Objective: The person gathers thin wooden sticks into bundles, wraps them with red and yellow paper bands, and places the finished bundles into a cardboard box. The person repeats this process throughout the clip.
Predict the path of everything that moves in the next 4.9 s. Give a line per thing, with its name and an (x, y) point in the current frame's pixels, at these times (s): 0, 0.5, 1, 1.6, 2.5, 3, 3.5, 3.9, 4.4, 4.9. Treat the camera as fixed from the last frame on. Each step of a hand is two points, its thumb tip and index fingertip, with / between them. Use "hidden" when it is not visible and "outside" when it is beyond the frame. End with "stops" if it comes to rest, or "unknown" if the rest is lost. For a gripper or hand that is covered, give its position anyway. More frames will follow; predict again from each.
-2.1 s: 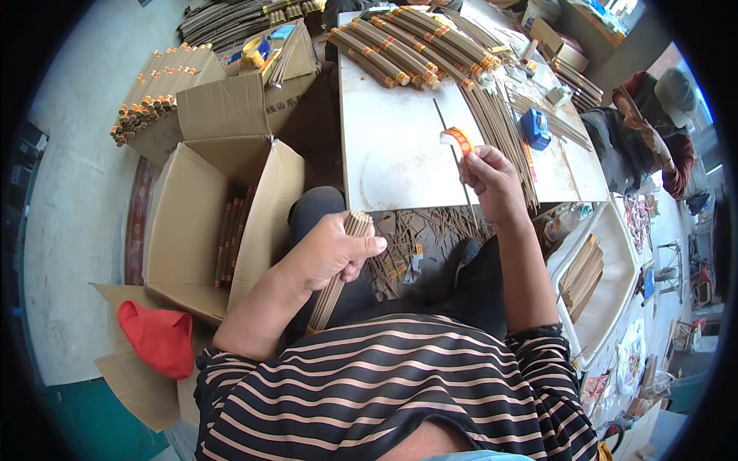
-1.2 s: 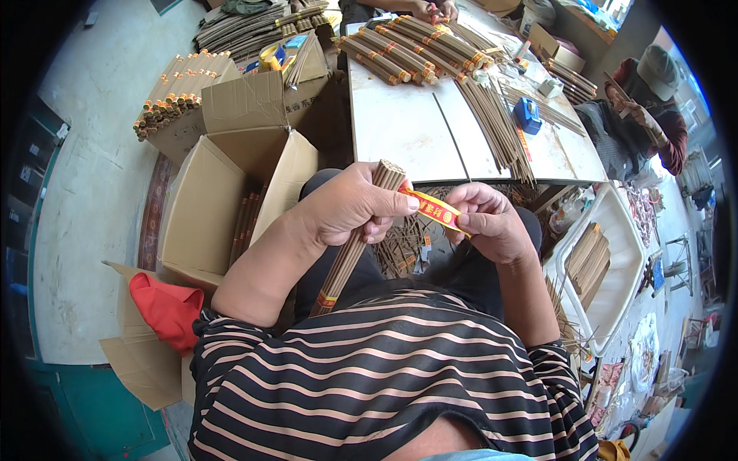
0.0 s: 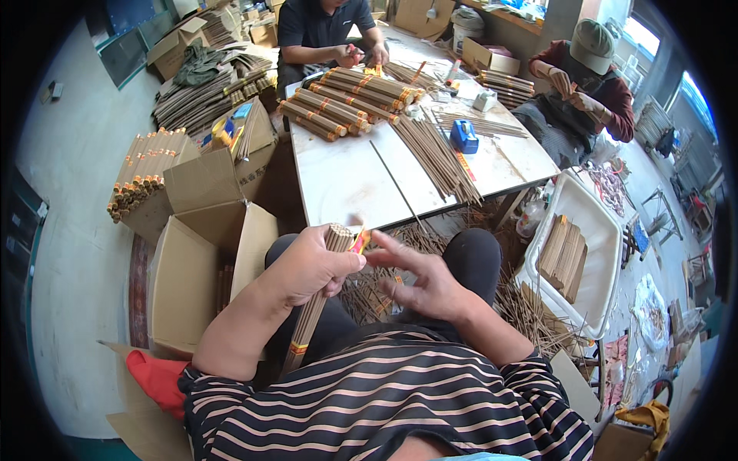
banded bundle of wooden sticks: (314, 307) (318, 332) (330, 326) (337, 324) (337, 321) (337, 314) (340, 314) (339, 317) (347, 306) (353, 315)
red and yellow paper band: (361, 241) (376, 288) (369, 271) (366, 265) (370, 265) (366, 269) (368, 272) (366, 268) (366, 261) (373, 267)
left hand: (364, 259)/(358, 253) (384, 301)/(377, 295) (379, 283)/(371, 275) (386, 287)/(377, 274) (362, 263)/(376, 279) (353, 256)/(377, 274) (354, 257)/(381, 271) (351, 255)/(375, 261) (359, 259)/(360, 252) (363, 265)/(367, 247)
right hand: (388, 284)/(378, 236) (386, 292)/(386, 289) (374, 271)/(375, 274) (367, 268)/(379, 274) (369, 272)/(384, 279) (367, 274)/(383, 277) (369, 276)/(386, 276) (365, 273)/(381, 264) (367, 270)/(371, 272) (371, 273)/(362, 271)

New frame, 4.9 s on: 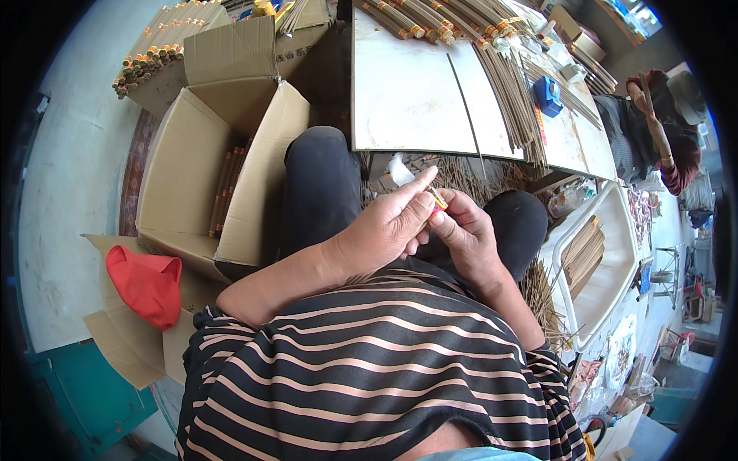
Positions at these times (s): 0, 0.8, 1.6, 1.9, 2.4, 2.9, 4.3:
banded bundle of wooden sticks: (392, 254) (410, 263) (412, 267) (413, 263) (407, 259) (386, 256) (386, 253)
red and yellow paper band: (436, 204) (449, 237) (449, 240) (461, 254) (456, 243) (439, 216) (435, 212)
left hand: (428, 200)/(430, 174) (447, 226)/(428, 180) (448, 241)/(446, 188) (436, 228)/(450, 196) (445, 219)/(449, 190) (436, 201)/(419, 169) (426, 193)/(434, 206)
right hand: (435, 213)/(420, 204) (451, 239)/(439, 226) (458, 249)/(445, 234) (461, 252)/(450, 245) (457, 254)/(445, 243) (449, 239)/(462, 220) (433, 224)/(445, 225)

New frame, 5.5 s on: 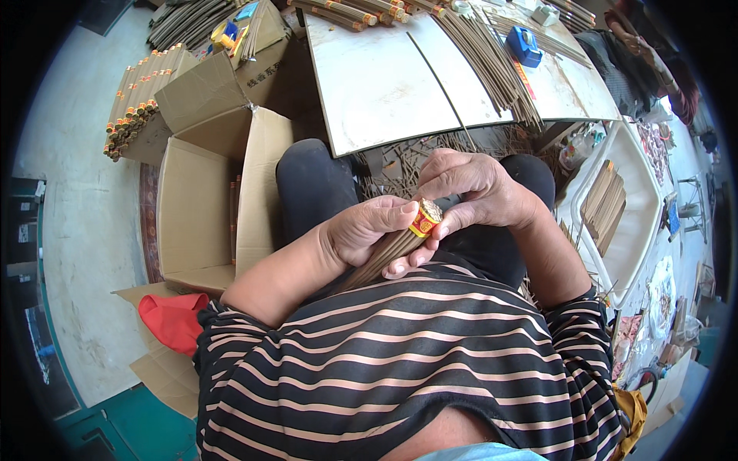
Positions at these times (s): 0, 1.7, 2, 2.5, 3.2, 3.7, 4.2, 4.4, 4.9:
banded bundle of wooden sticks: (386, 255) (397, 177) (397, 179) (396, 178) (395, 178) (393, 179) stops
red and yellow paper band: (424, 221) (419, 152) (418, 154) (418, 151) (416, 152) (413, 152) (412, 150) (411, 150) (413, 144)
left hand: (409, 200)/(436, 240) (409, 141)/(422, 160) (410, 142)/(423, 162) (408, 139)/(422, 162) (407, 139)/(421, 161) (404, 138)/(417, 162) (404, 138)/(417, 160) (402, 137)/(417, 161) (402, 134)/(416, 152)
right hand: (441, 239)/(420, 202) (535, 54)/(536, 56) (540, 60)/(541, 63) (534, 61)/(536, 65) (533, 59)/(534, 60) (531, 58)/(531, 59) (530, 59)/(533, 61) (530, 58)/(533, 59) (537, 43)/(533, 46)

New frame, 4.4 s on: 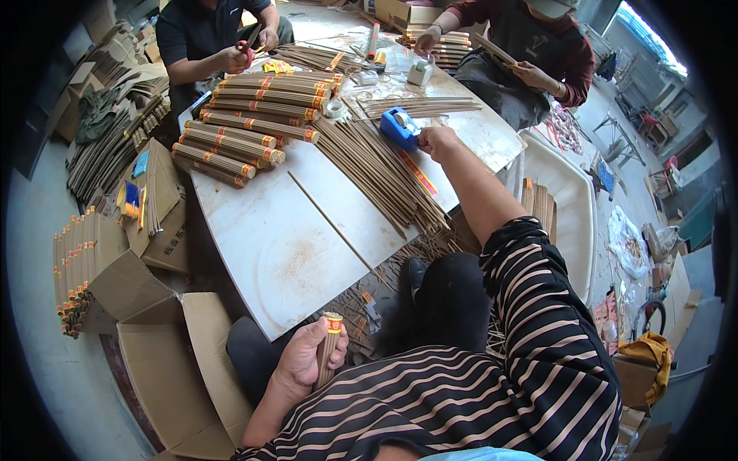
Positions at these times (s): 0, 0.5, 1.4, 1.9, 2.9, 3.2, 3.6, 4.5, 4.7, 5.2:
banded bundle of wooden sticks: (325, 357) (321, 366) (322, 416) (320, 414) (319, 418) (320, 415) (318, 416) (326, 414) stops
red and yellow paper band: (332, 325) (331, 327) (326, 374) (325, 368) (318, 363) (325, 361) (326, 366) (335, 377) (341, 386) (330, 383)
left hand: (320, 317)/(341, 332) (317, 323)/(337, 332) (319, 366)/(339, 371) (314, 362)/(335, 368) (316, 369)/(339, 367) (309, 365)/(337, 368) (302, 366)/(332, 374) (312, 375)/(345, 337) (316, 384)/(355, 336) (306, 380)/(342, 326)
right hand: (417, 134)/(421, 134) (420, 134)/(416, 138) (332, 387)/(352, 384) (330, 375)/(345, 377) (330, 371)/(347, 362) (332, 369)/(350, 360) (333, 374)/(349, 364) (343, 386)/(351, 366) (339, 371)/(349, 360) (355, 364)/(346, 352)

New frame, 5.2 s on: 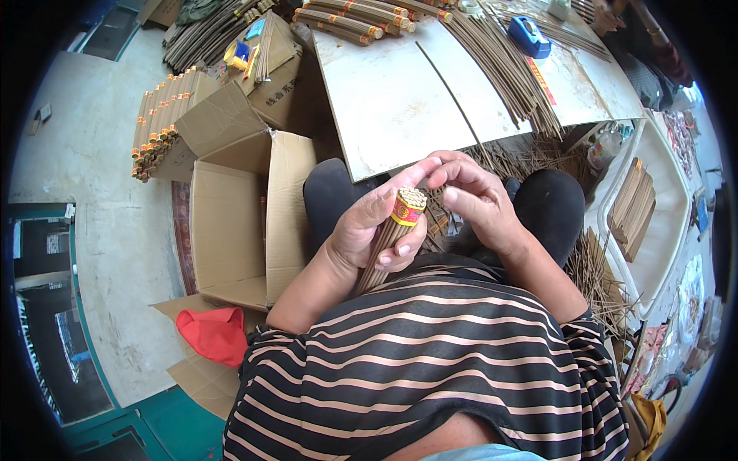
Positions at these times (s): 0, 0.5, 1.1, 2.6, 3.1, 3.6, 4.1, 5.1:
banded bundle of wooden sticks: (384, 248) (384, 247) (376, 247) (357, 146) (339, 157) (187, 203) (285, 209) hidden
red and yellow paper band: (407, 212) (408, 209) (396, 210) (280, 95) (235, 77) hidden hidden hidden
left hand: (387, 184)/(440, 164) (391, 184)/(448, 169) (378, 181)/(442, 178) (335, 106)/(347, 114) (301, 113)/(327, 112) (172, 178)/(174, 182) (286, 210)/(286, 208) (233, 178)/(228, 172)
right hand: (442, 198)/(436, 188) (418, 218)/(407, 203) (410, 208)/(396, 198) (396, 205)/(404, 174) (378, 201)/(374, 209) (412, 176)/(411, 179) (395, 185)/(400, 184) (456, 170)/(460, 163)

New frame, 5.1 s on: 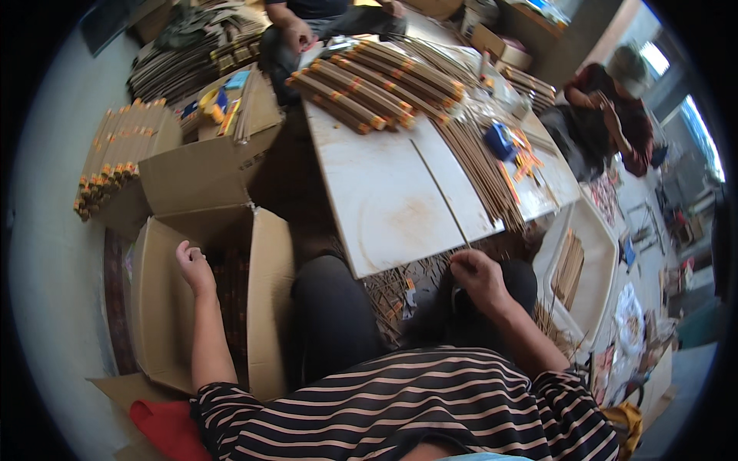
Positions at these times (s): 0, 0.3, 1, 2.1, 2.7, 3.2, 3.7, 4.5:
bunch of loose wooden sticks: (480, 168) (480, 168) (480, 168) (486, 169) (484, 168) (494, 172) (522, 162) (455, 98)
left hand: (194, 249)/(188, 241) (275, 204)/(271, 193) (459, 224)/(457, 210) (449, 200)/(448, 196) (448, 199)/(448, 197) (449, 202)/(449, 200) (464, 206)/(460, 202) (495, 112)/(484, 85)
right hand: (453, 268)/(454, 261) (504, 252)/(505, 246) (518, 196)/(521, 194) (489, 183)/(490, 182) (482, 185)/(489, 181) (494, 183)/(496, 185) (521, 194)/(522, 193) (430, 155)/(432, 138)

